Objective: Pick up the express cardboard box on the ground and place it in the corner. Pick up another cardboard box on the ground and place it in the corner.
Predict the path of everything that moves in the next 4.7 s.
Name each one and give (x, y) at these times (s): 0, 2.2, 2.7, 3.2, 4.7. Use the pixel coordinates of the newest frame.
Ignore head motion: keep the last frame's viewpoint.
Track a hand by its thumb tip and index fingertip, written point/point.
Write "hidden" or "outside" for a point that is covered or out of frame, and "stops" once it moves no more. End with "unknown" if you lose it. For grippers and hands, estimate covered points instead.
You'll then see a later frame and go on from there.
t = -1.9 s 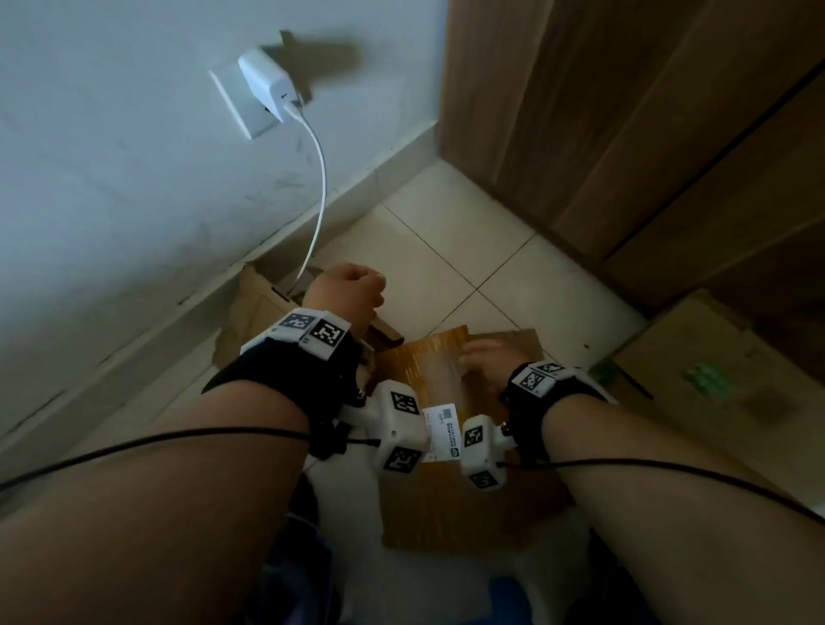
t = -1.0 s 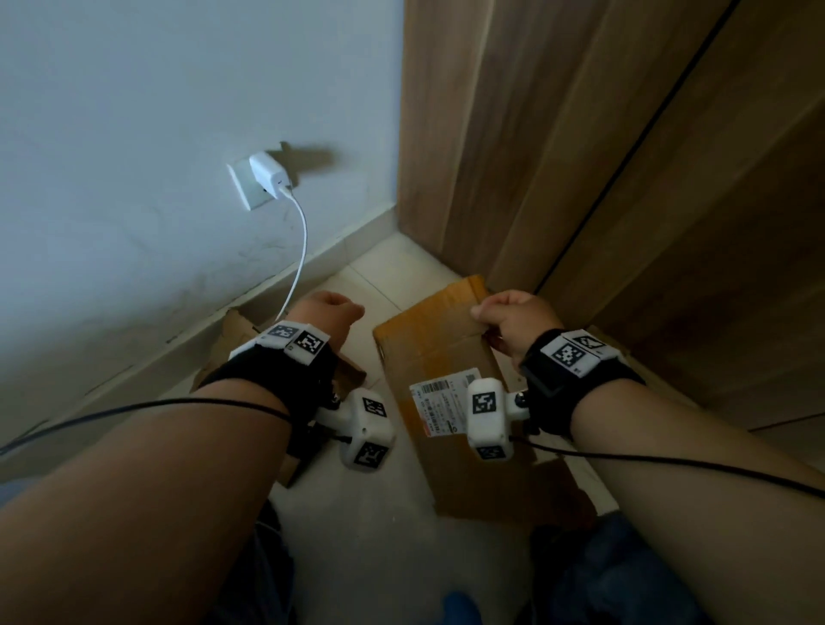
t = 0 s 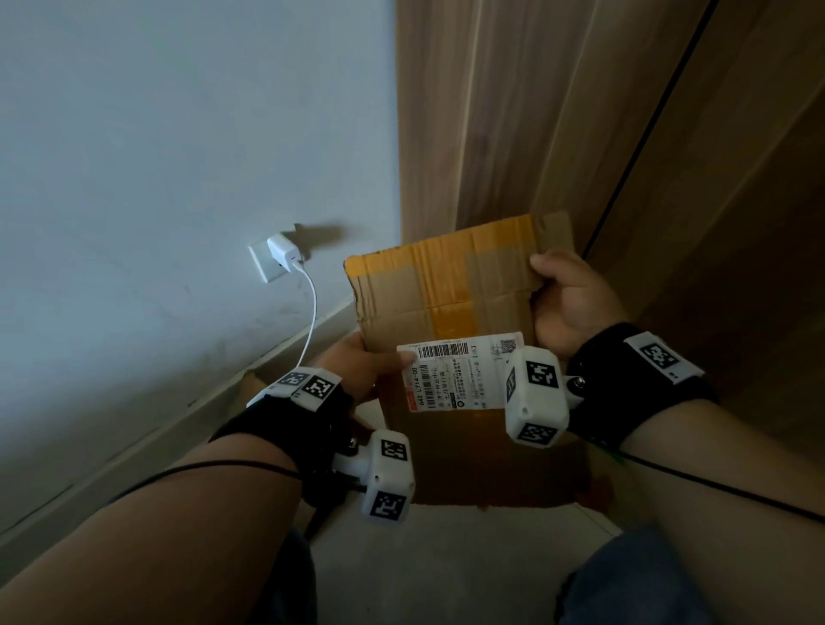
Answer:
flattened box with orange tape and white shipping label: (470, 367) (430, 319) (428, 343) (418, 331) (419, 329)
flattened cardboard box with green tape: (634, 443) (634, 443) (634, 443) (634, 443) (584, 437)
left hand: (411, 356)/(404, 344) (386, 326)/(382, 333) (366, 347)/(366, 348) (371, 358)/(372, 360) (468, 364)/(470, 363)
right hand: (521, 262)/(541, 264) (465, 386)/(469, 379) (445, 378)/(450, 388) (441, 369)/(451, 373) (596, 404)/(601, 395)

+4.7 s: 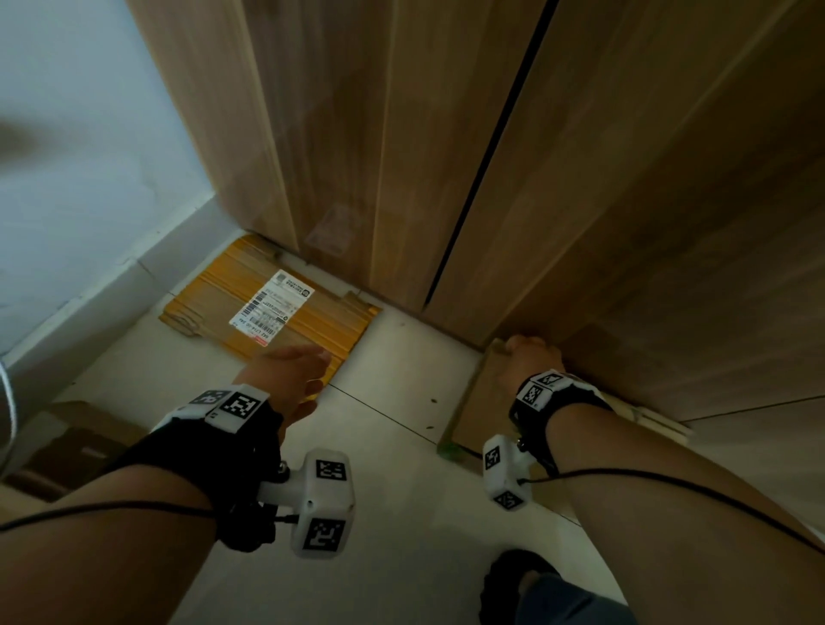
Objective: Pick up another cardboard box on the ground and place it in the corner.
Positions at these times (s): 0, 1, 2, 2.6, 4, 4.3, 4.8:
flattened cardboard box with green tape: (496, 406) (405, 369) (207, 392) (176, 269) (175, 192) (245, 260) (272, 302)
left hand: (327, 357)/(331, 353) (258, 344)/(247, 318) outside outside outside (110, 282)/(118, 266) (135, 321)/(125, 299)
right hand: (508, 364)/(512, 348) (466, 265)/(466, 254) (345, 220)/(386, 168) (254, 350)/(288, 281) (285, 341)/(302, 322) (320, 370)/(328, 344) (327, 345)/(345, 337)

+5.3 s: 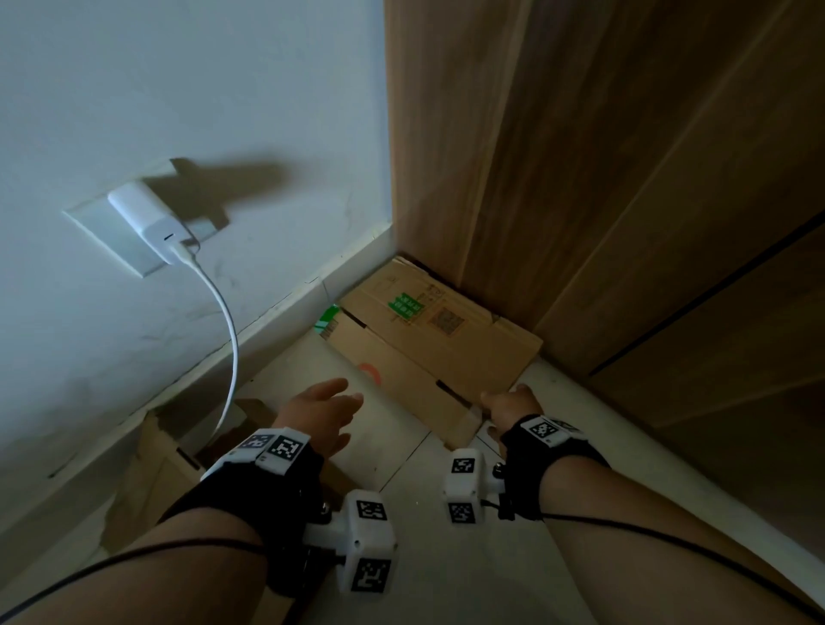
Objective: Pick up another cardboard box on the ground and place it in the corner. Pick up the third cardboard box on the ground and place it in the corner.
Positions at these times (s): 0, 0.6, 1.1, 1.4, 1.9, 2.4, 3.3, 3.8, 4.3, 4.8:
brown cardboard box with torn edge and printed rectangle: (168, 483) (168, 483) (168, 483) (198, 557) (235, 572) outside (494, 486) (447, 374) (411, 341) (370, 331)
left hand: (358, 400)/(349, 381) (336, 403)/(325, 384) (183, 489)/(202, 459) (101, 517)/(130, 488) (51, 478)/(88, 457) outside outside/(150, 530) (314, 624)/(288, 517) outside/(268, 571) (199, 594)/(197, 519)
right hand: (482, 394)/(508, 392) (439, 417)/(455, 402) (292, 522)/(315, 484) (245, 565)/(288, 501) (301, 560)/(306, 522) (435, 610)/(409, 565) outside outside (811, 542)/(748, 447) outside/(765, 393)

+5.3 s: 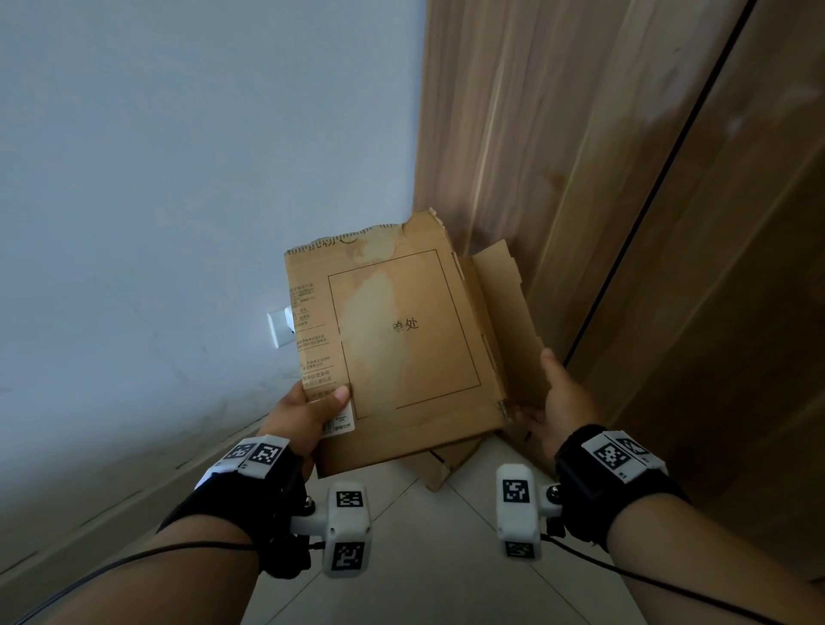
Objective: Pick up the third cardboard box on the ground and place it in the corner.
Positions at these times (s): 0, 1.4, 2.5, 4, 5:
brown cardboard box with torn edge and printed rectangle: (400, 341) (399, 356) (393, 338) (429, 390) (421, 411)
left hand: (347, 391)/(346, 376) (357, 389)/(344, 376) (431, 372)/(426, 372) (398, 401)/(370, 401) (362, 424)/(352, 427)
right hand: (538, 350)/(536, 367) (481, 366)/(466, 358) (425, 393)/(436, 363) (451, 435)/(456, 435) (438, 440)/(460, 453)

